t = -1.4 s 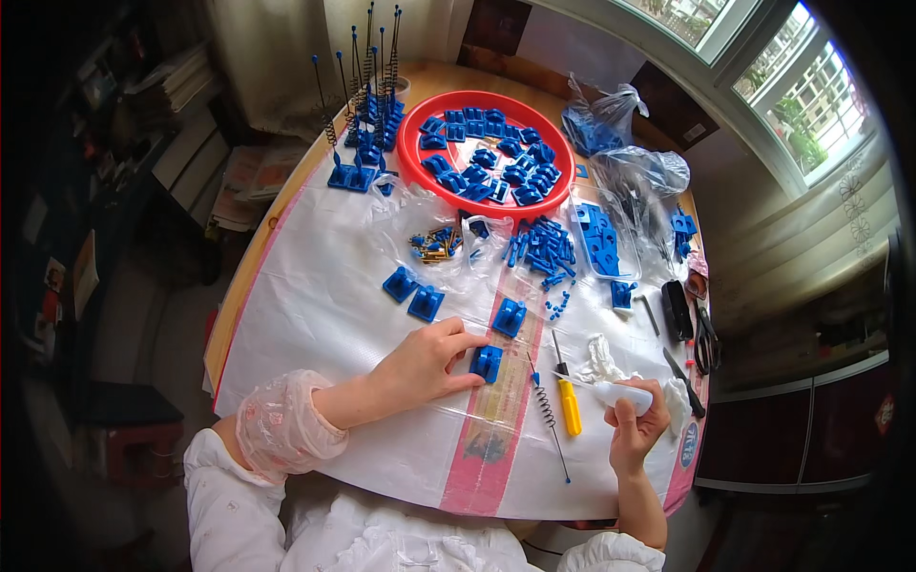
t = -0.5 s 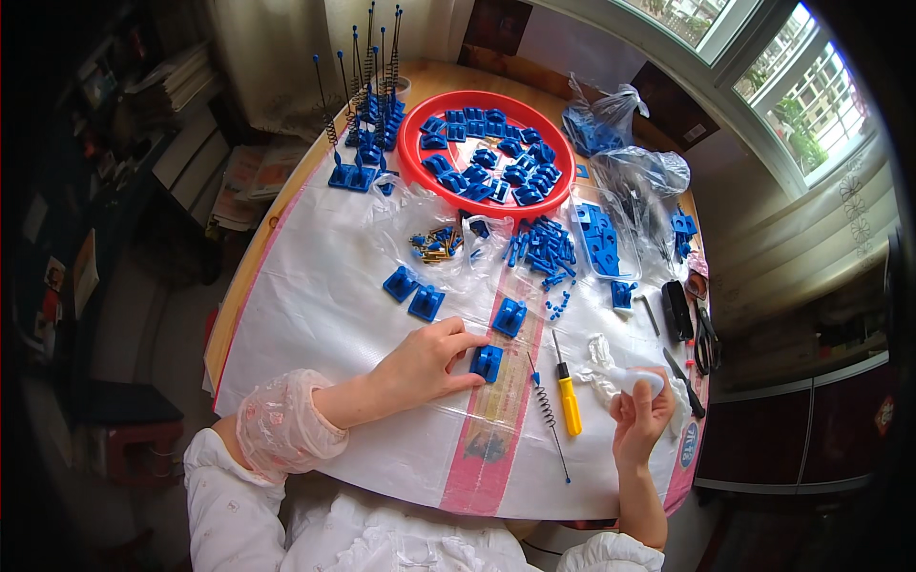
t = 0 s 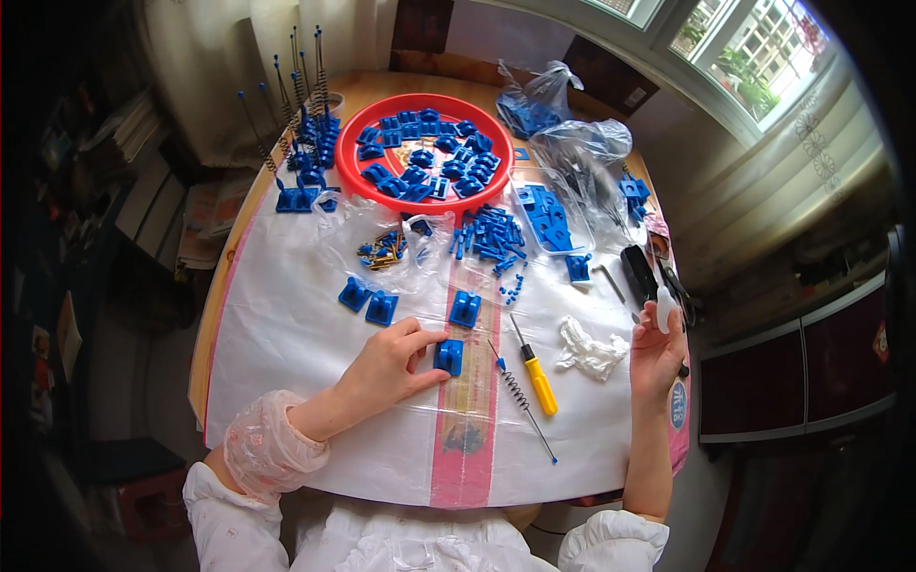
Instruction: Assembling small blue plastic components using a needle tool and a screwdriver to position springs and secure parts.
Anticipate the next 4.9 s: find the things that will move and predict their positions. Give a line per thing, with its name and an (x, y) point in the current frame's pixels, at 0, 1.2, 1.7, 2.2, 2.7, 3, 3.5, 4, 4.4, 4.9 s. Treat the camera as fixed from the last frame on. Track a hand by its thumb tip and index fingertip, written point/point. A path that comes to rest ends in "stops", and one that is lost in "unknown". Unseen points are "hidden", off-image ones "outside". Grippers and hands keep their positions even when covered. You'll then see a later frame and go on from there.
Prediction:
small white glue bottle with needle tip: (666, 309) (625, 282) (615, 294) stops
black spring rod with blue tips: (518, 393) (518, 393) (518, 393) (518, 393) (518, 407) (512, 403) (523, 319) (507, 334) stops
right hand: (678, 313)/(667, 302) (614, 290)/(622, 284) (602, 296)/(619, 288) (568, 389)/(554, 379) (521, 392)/(509, 374) (525, 380)/(516, 365) (492, 346)/(492, 324) (477, 352)/(479, 332) stops

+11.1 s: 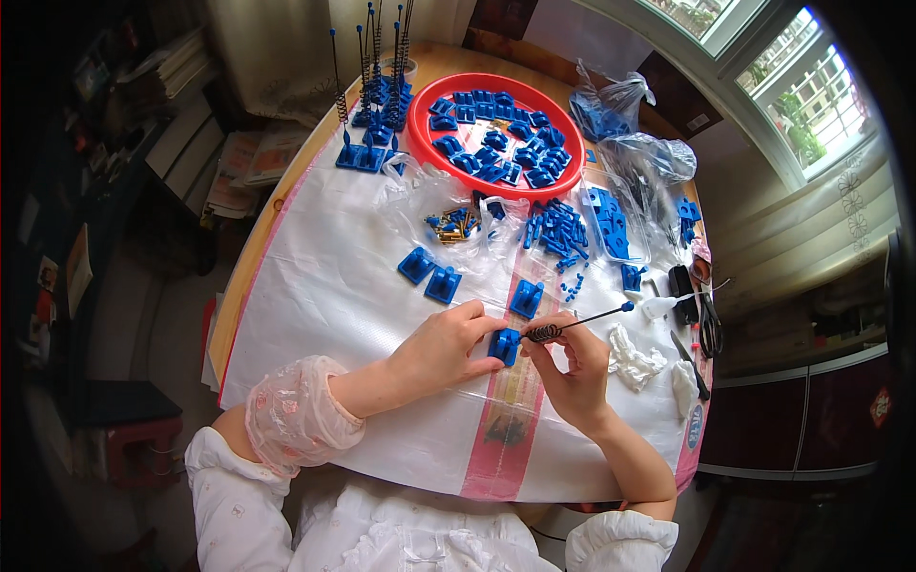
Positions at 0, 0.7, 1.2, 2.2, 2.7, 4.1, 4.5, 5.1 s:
left hand: (497, 366)/(512, 325) (497, 367)/(510, 326) (498, 366)/(510, 324) (496, 370)/(498, 315) (493, 370)/(484, 325) (486, 364)/(477, 348) (489, 362)/(477, 348) (500, 342)/(499, 320)

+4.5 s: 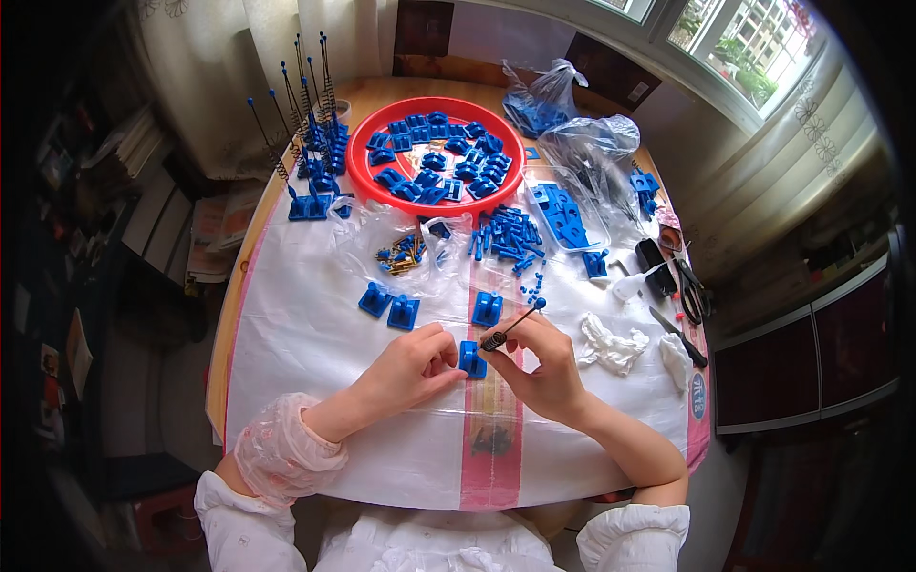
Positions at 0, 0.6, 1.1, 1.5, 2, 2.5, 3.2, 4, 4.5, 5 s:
left hand: (463, 377)/(449, 366) (464, 357)/(457, 336) (479, 355)/(459, 326) (480, 354)/(472, 322) (478, 356)/(486, 335) (481, 354)/(485, 335) (481, 353)/(502, 312) (479, 351)/(500, 322) (478, 348)/(495, 307) (481, 353)/(494, 316)

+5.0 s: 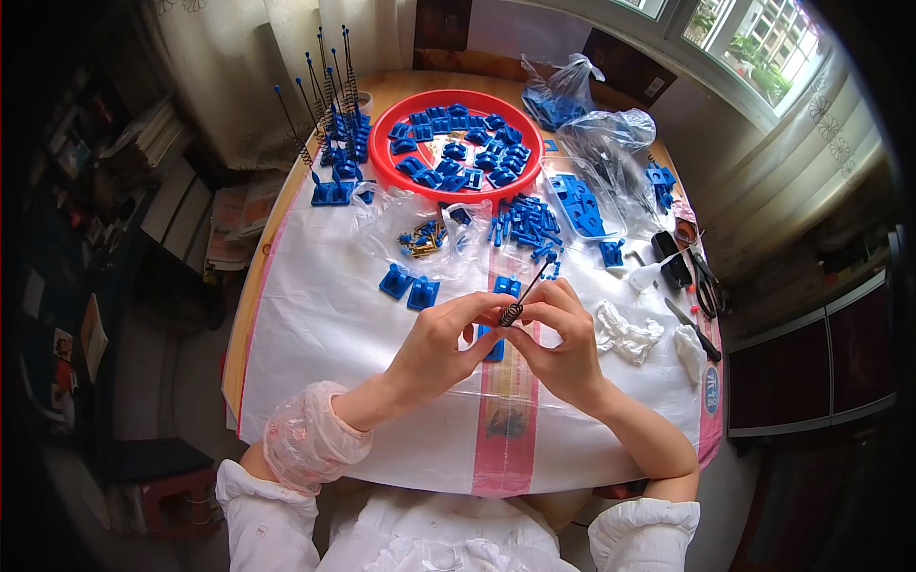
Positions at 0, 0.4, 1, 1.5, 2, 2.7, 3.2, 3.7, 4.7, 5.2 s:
crumpled white tissue: (627, 333) (627, 333) (627, 333) (627, 333) (627, 333) (627, 333) (621, 337) (624, 364) (653, 320) (653, 320)
yellow-handled screwdriver: hidden hidden hidden hidden hidden (574, 359) (574, 359) (574, 359) (574, 359) (618, 320)
left hand: (499, 335)/(513, 298) (499, 332)/(504, 293) (501, 334)/(511, 274) (499, 335)/(519, 287) (501, 335)/(519, 285) (494, 336)/(512, 292) stops
right hand: (505, 331)/(508, 317) (505, 330)/(510, 317) (506, 329)/(510, 317) (506, 331)/(510, 315) (503, 332)/(509, 315) (624, 299)/(621, 275) (621, 355)/(624, 337) (628, 374)/(628, 364) (597, 357)/(606, 343) (623, 333)/(629, 331)

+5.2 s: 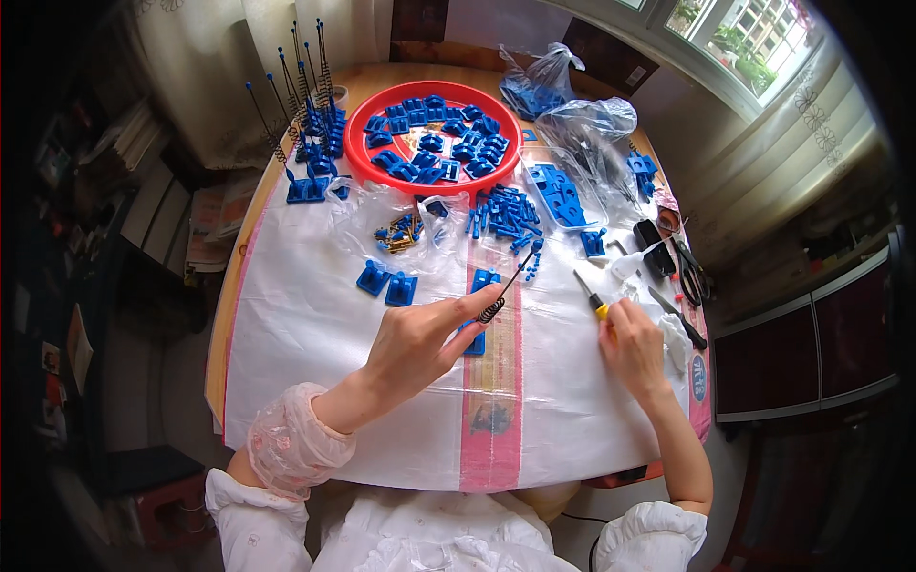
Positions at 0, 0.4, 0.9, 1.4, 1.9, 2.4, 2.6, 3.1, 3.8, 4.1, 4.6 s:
small white glue bottle with needle tip: (627, 266) (627, 266) (627, 266) (627, 266) (627, 266) (627, 266) (627, 266) (627, 266) (624, 266) (632, 266) (654, 351)
yellow-handled screwdriver: (601, 310) (603, 310) (604, 358) (575, 347) (610, 349) stops
right hand: (606, 324)/(612, 321) (613, 307)/(621, 305) (508, 327)/(511, 316) (568, 347)/(581, 336) (609, 360)/(619, 358) (614, 330)/(624, 329) (587, 324)/(596, 324) (563, 308)/(570, 307) (623, 274)/(634, 265) (630, 273)/(637, 271) (658, 354)/(658, 345)

